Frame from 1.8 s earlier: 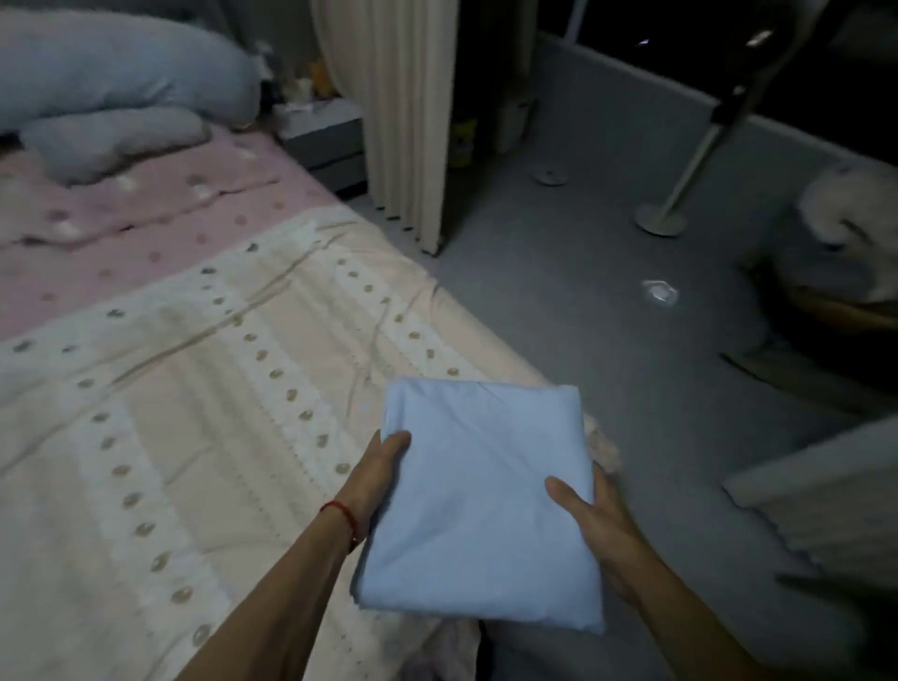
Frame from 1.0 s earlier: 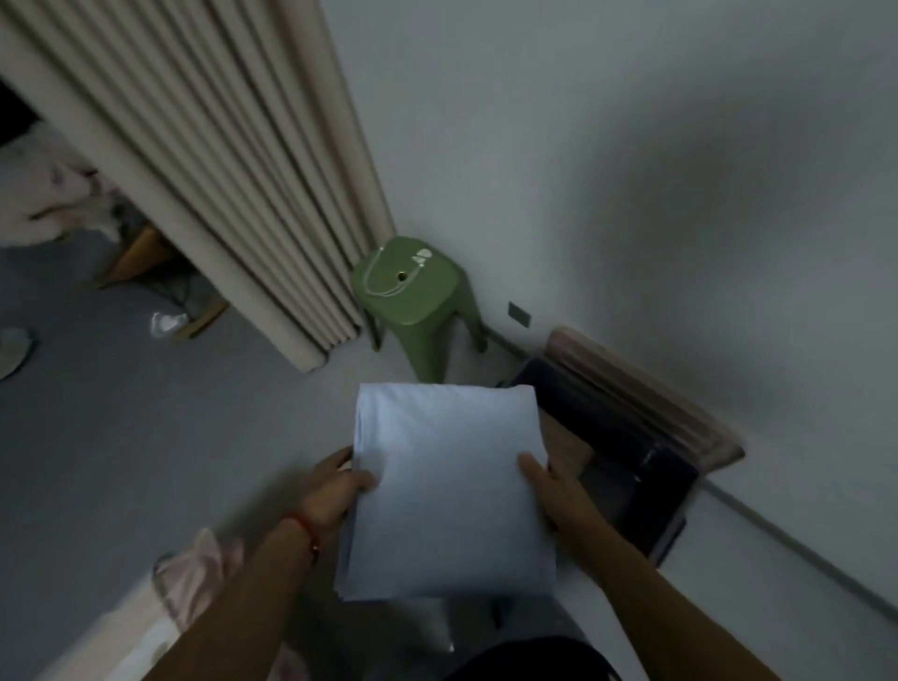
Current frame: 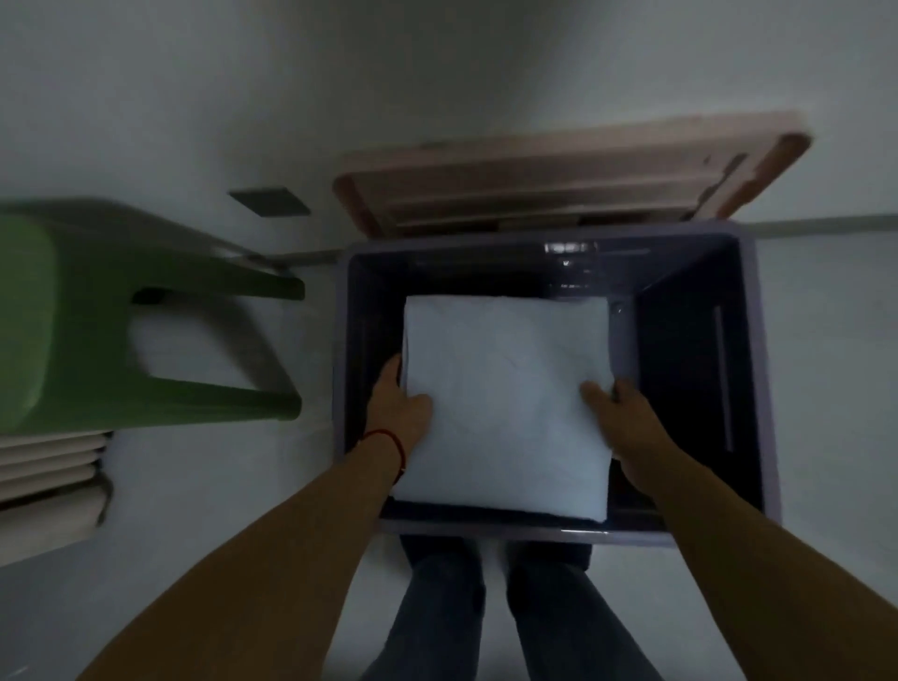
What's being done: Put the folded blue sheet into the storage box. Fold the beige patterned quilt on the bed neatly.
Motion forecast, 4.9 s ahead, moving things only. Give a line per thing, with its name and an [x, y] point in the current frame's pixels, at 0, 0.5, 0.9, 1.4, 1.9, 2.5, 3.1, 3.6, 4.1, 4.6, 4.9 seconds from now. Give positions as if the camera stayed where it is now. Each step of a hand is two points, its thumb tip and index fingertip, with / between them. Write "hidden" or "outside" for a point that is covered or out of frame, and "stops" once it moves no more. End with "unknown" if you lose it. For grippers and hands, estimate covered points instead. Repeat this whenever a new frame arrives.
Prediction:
folded light blue sheet: [505, 406] [480, 387] [478, 382] [477, 383] [498, 376] stops
left hand: [424, 396]/[415, 349] [417, 390]/[400, 364] [445, 407]/[451, 345] [441, 406]/[449, 341] [475, 417]/[482, 350] unknown
right hand: [582, 387]/[583, 389] [538, 376]/[540, 375] [499, 392]/[538, 340] [509, 443]/[507, 352] [534, 417]/[554, 361] unknown

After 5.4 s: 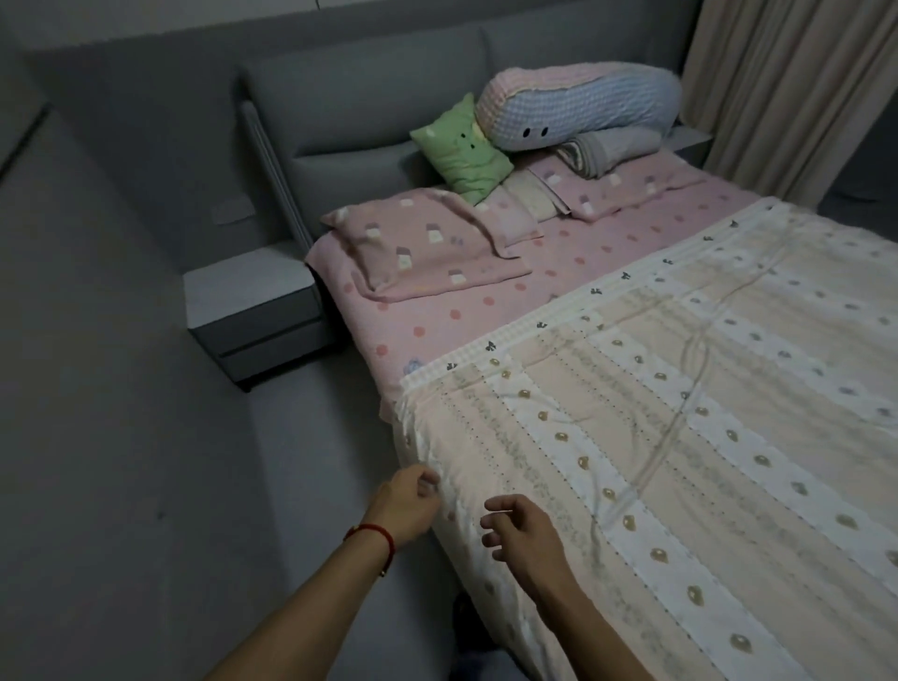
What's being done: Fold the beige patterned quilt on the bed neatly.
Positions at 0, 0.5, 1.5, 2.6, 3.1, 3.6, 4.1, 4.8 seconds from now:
beige patterned quilt: [709, 414] [709, 414] [676, 442] [825, 516] [823, 508] [723, 394] stops
left hand: [434, 498]/[442, 485] [453, 367]/[461, 365] [448, 386]/[443, 393] [610, 602]/[605, 603] outside outside outside unknown
right hand: [496, 518]/[487, 512] [482, 367]/[476, 362] [448, 396]/[443, 391] [625, 567]/[623, 581] outside outside outside unknown

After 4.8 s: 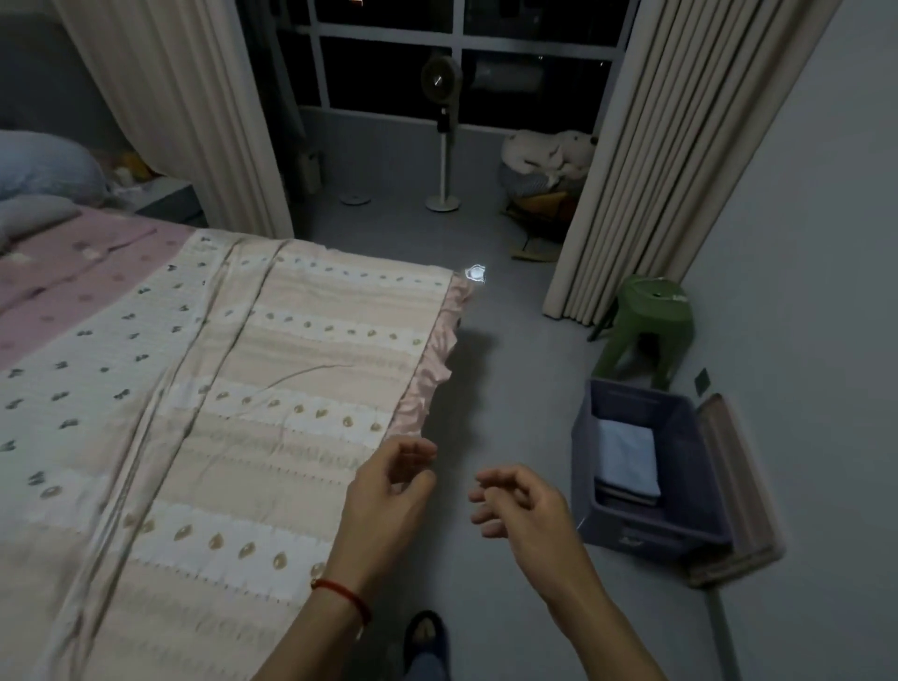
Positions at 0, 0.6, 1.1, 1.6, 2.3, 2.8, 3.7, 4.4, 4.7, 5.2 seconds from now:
beige patterned quilt: [246, 428] [246, 428] [246, 428] [246, 428] [246, 428] [246, 428] [259, 251] [280, 254] [313, 236] [322, 246]
left hand: [429, 471]/[437, 451] [488, 252]/[493, 245] [484, 184]/[487, 178] [457, 168]/[445, 158] [389, 144]/[367, 137] [308, 171]/[290, 169] [255, 207]/[244, 212] [302, 214]/[296, 218] [345, 212]/[347, 217] [347, 238]/[347, 243]
right hand: [490, 491]/[477, 484] [516, 263]/[509, 256] [510, 182]/[505, 180] [457, 160]/[454, 156] [384, 151]/[382, 150] [305, 188]/[306, 189] [230, 240]/[226, 233] [272, 221]/[270, 222] [332, 205]/[329, 201] [374, 221]/[372, 222]

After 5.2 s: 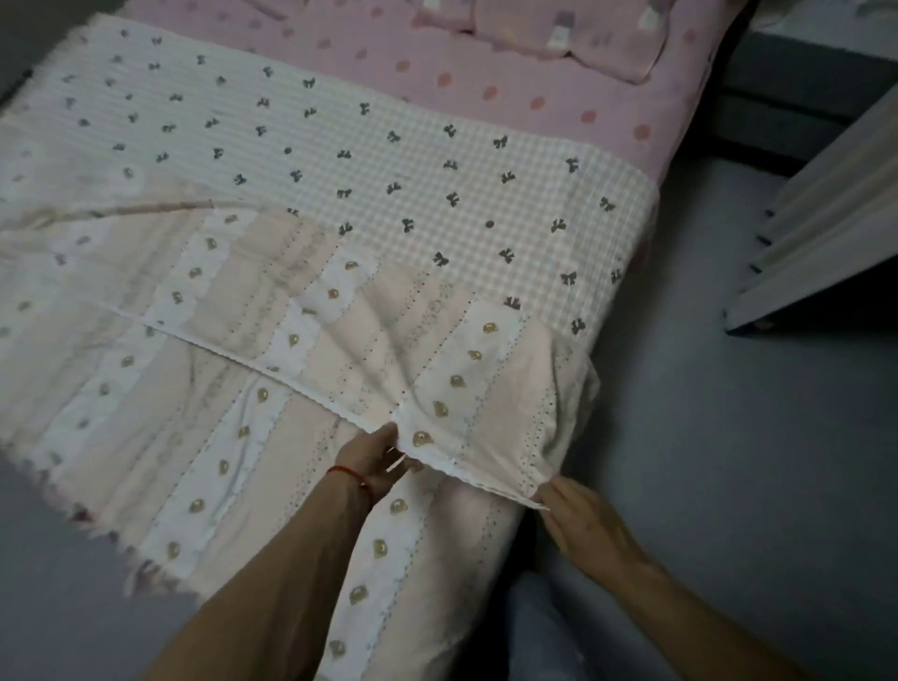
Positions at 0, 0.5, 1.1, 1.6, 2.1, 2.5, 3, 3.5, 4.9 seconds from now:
beige patterned quilt: [260, 372] [267, 391] [269, 416] [291, 416] [292, 420] [299, 428] [298, 436] [283, 430] [221, 381]
left hand: [401, 430]/[402, 430] [382, 542]/[369, 535] [314, 631]/[311, 624] [285, 566]/[271, 583] [259, 602]/[251, 597] [266, 597]/[252, 609] [254, 604]/[246, 618] [260, 625]/[238, 634] [142, 410]/[131, 406]
right hand: [552, 511]/[542, 505] [551, 635]/[538, 608] outside [430, 660]/[419, 673] [431, 677]/outside [448, 659]/[440, 670] outside/[460, 678] outside [322, 592]/[343, 540]

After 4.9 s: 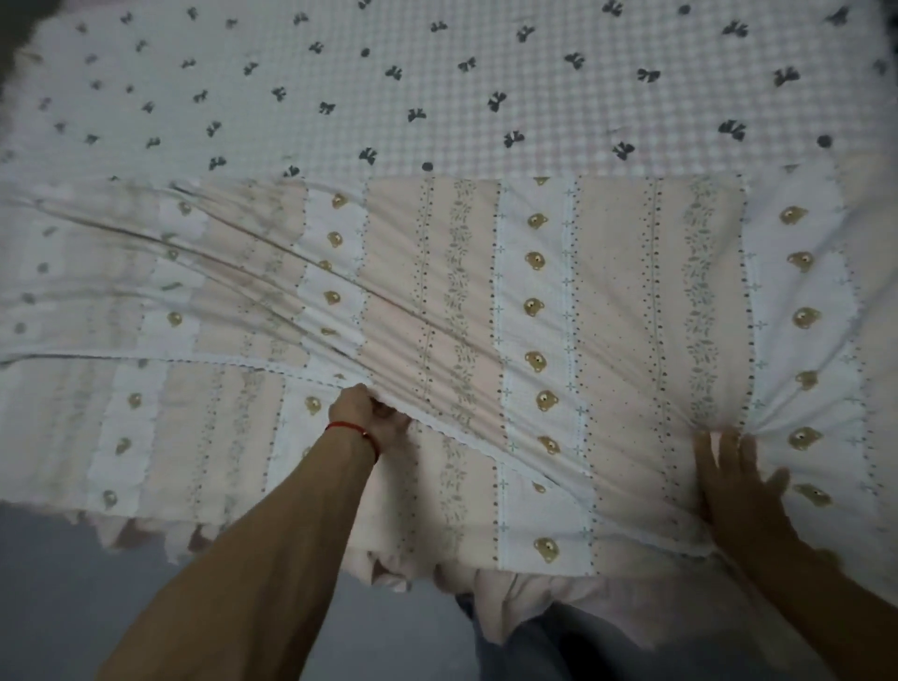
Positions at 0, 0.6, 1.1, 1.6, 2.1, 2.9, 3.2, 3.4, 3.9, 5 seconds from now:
beige patterned quilt: [414, 358] [388, 365] [387, 365] [353, 361] [329, 360] [266, 354] [248, 354] [237, 354] [185, 351] [82, 350]
left hand: [382, 406]/[376, 401] [331, 438]/[346, 444] [317, 522]/[329, 530] [314, 524]/[316, 526] [200, 419]/[224, 420] [136, 448]/[154, 452] [135, 475]/[105, 493] [108, 449]/[98, 458] [52, 439]/[64, 392] outside
right hand: [729, 528]/[708, 457] [447, 491]/[435, 514] [466, 535]/[474, 534] [476, 550]/[471, 551] [347, 488]/[376, 468] [233, 495]/[259, 462] [167, 440]/[165, 385] [213, 449]/[210, 394] [202, 441]/[218, 386] outside

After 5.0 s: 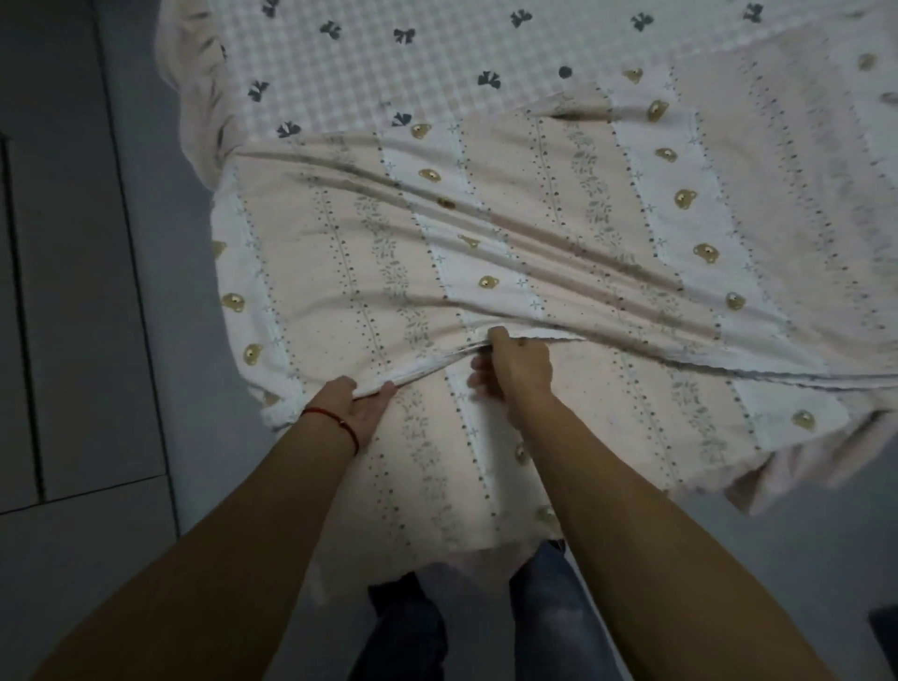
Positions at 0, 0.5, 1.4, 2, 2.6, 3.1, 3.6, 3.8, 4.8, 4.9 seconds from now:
beige patterned quilt: [589, 288] [576, 305] [581, 320] [577, 327] [579, 325] [615, 296] [648, 298] [629, 305] [537, 310] [535, 318]
left hand: [362, 380]/[378, 382] [338, 527]/[343, 508] [305, 552]/[309, 528] [308, 575]/[313, 568] [301, 591]/[304, 576] [575, 517]/[625, 465] [548, 458]/[577, 418] [484, 423]/[528, 352] [425, 405]/[465, 356] [356, 342]/[382, 310]
right hand: [491, 336]/[480, 359] [526, 441]/[525, 444] [618, 471]/[618, 469] [572, 510]/[571, 495] [564, 507]/[561, 503] [748, 442]/[750, 443] [634, 465]/[655, 465] [547, 486]/[570, 494] [343, 550]/[366, 554] [337, 562]/[361, 562]

